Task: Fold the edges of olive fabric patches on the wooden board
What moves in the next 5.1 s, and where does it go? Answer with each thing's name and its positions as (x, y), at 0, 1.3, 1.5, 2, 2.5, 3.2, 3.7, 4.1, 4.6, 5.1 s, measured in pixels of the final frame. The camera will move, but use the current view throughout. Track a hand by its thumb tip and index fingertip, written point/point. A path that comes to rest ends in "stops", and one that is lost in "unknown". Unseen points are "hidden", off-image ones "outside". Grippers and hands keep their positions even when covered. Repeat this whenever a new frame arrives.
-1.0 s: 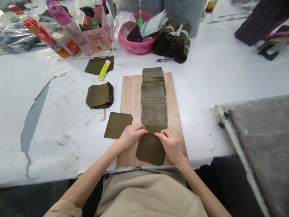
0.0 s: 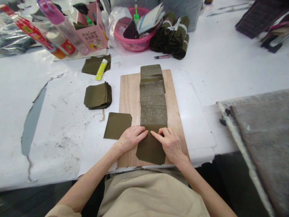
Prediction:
olive fabric patch: (151, 148) (155, 149) (156, 149) (158, 150) (159, 151) (156, 150) (156, 153) (152, 151) (119, 123) (118, 125)
left hand: (143, 134)/(147, 132) (145, 139)/(153, 133) (146, 140)/(155, 133) (149, 141)/(160, 134) (152, 141)/(164, 135) (147, 141)/(153, 135) (157, 139)/(160, 136) (144, 139)/(144, 140) (106, 126)/(105, 120) (105, 127)/(108, 122)
right hand: (159, 136)/(152, 132) (164, 138)/(158, 134) (166, 138)/(159, 134) (170, 138)/(164, 135) (175, 141)/(168, 137) (165, 138)/(165, 134) (164, 139)/(164, 142) (166, 137)/(164, 139) (163, 134)/(161, 135) (160, 129)/(158, 129)

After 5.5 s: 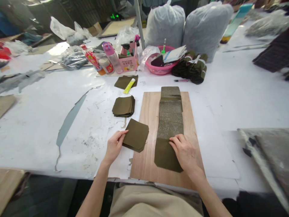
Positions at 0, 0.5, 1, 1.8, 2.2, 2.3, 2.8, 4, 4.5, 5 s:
olive fabric patch: (168, 154) (168, 154) (171, 155) (173, 156) (175, 157) (176, 157) (177, 155) (177, 149) stops
left hand: (124, 135)/(128, 132) (126, 138)/(129, 135) (141, 148)/(139, 139) (145, 141)/(144, 136) (167, 141)/(166, 139) (166, 141)/(163, 140) (163, 139)/(161, 139) (160, 140)/(163, 139) stops

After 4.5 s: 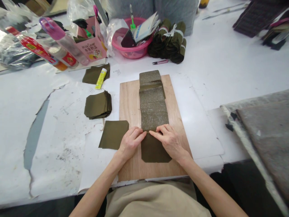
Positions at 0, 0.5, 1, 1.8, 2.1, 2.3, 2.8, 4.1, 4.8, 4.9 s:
olive fabric patch: (155, 147) (155, 147) (155, 147) (158, 148) (158, 148) (158, 149) (160, 149) (163, 149) (159, 148) (158, 148)
left hand: (142, 136)/(147, 134) (143, 136)/(146, 133) (142, 137)/(145, 134) (145, 139)/(152, 132) (145, 141)/(152, 132) (146, 141)/(153, 133) (149, 139)/(158, 132) (153, 138)/(165, 132) (146, 139)/(154, 132) (144, 140)/(149, 133)
right hand: (156, 135)/(151, 132) (156, 135)/(151, 132) (155, 135)/(151, 132) (160, 133)/(156, 132) (163, 134)/(158, 132) (164, 134)/(158, 132) (169, 133)/(164, 132) (175, 134)/(169, 131) (176, 137)/(168, 131) (178, 137)/(170, 132)

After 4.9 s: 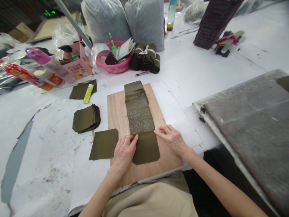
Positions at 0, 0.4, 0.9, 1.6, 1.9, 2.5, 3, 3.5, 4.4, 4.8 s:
olive fabric patch: (146, 148) (146, 148) (147, 151) (105, 141) (104, 142) (109, 142) (110, 142) (104, 144) stops
left hand: (133, 143)/(137, 136) (135, 141)/(133, 143) (141, 142)/(143, 137) (86, 144)/(90, 141) (84, 143)/(90, 139) (91, 145)/(91, 138) (90, 146)/(93, 141) (133, 139)/(135, 135) (135, 137)/(132, 137) (135, 137)/(130, 136)
right hand: (162, 135)/(155, 132) (153, 135)/(152, 134) (150, 139)/(151, 141) (151, 139)/(151, 140) (151, 139)/(151, 139) (151, 139)/(151, 138) (150, 139)/(149, 136) (143, 135)/(142, 134) (148, 135)/(149, 134) (143, 134)/(142, 133)

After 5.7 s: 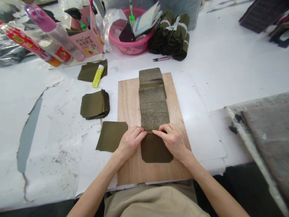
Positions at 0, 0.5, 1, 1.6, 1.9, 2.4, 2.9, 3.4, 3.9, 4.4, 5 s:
olive fabric patch: (156, 147) (156, 147) (156, 147) (156, 147) (158, 148) (160, 148) (161, 149) stops
left hand: (143, 136)/(146, 135) (143, 136)/(148, 134) (144, 136)/(147, 133) (137, 137)/(140, 133) (146, 140)/(152, 132) (146, 140)/(154, 132) (149, 140)/(157, 132) (151, 140)/(161, 132) (153, 138)/(164, 131) stops
right hand: (161, 133)/(153, 131) (160, 133)/(153, 132) (161, 132)/(153, 131) (160, 133)/(153, 132) (159, 134)/(154, 132) (165, 133)/(160, 131) (169, 133)/(164, 131) (173, 133)/(167, 131) (175, 134)/(170, 130) stops

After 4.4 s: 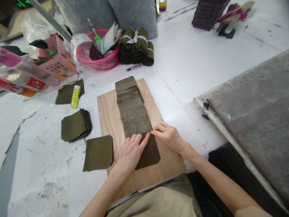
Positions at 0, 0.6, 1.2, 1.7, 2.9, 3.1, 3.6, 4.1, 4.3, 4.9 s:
olive fabric patch: (148, 152) (148, 151) (148, 151) (148, 152) (143, 156) (146, 160) (97, 156) (101, 153) (100, 154) (92, 159)
left hand: (138, 143)/(148, 134) (138, 143)/(147, 133) (139, 144)/(149, 133) (138, 144)/(148, 134) (136, 146)/(138, 138) (138, 149)/(139, 149) (81, 156)/(85, 150) (83, 156)/(85, 151) (81, 158)/(82, 154) (131, 142)/(132, 135)
right hand: (156, 134)/(152, 134) (155, 133)/(152, 133) (158, 135)/(154, 135) (157, 137)/(150, 133) (149, 141)/(148, 144) (148, 143)/(148, 140) (148, 144)/(148, 140) (146, 146)/(145, 145) (144, 144)/(142, 144) (140, 139)/(140, 139)

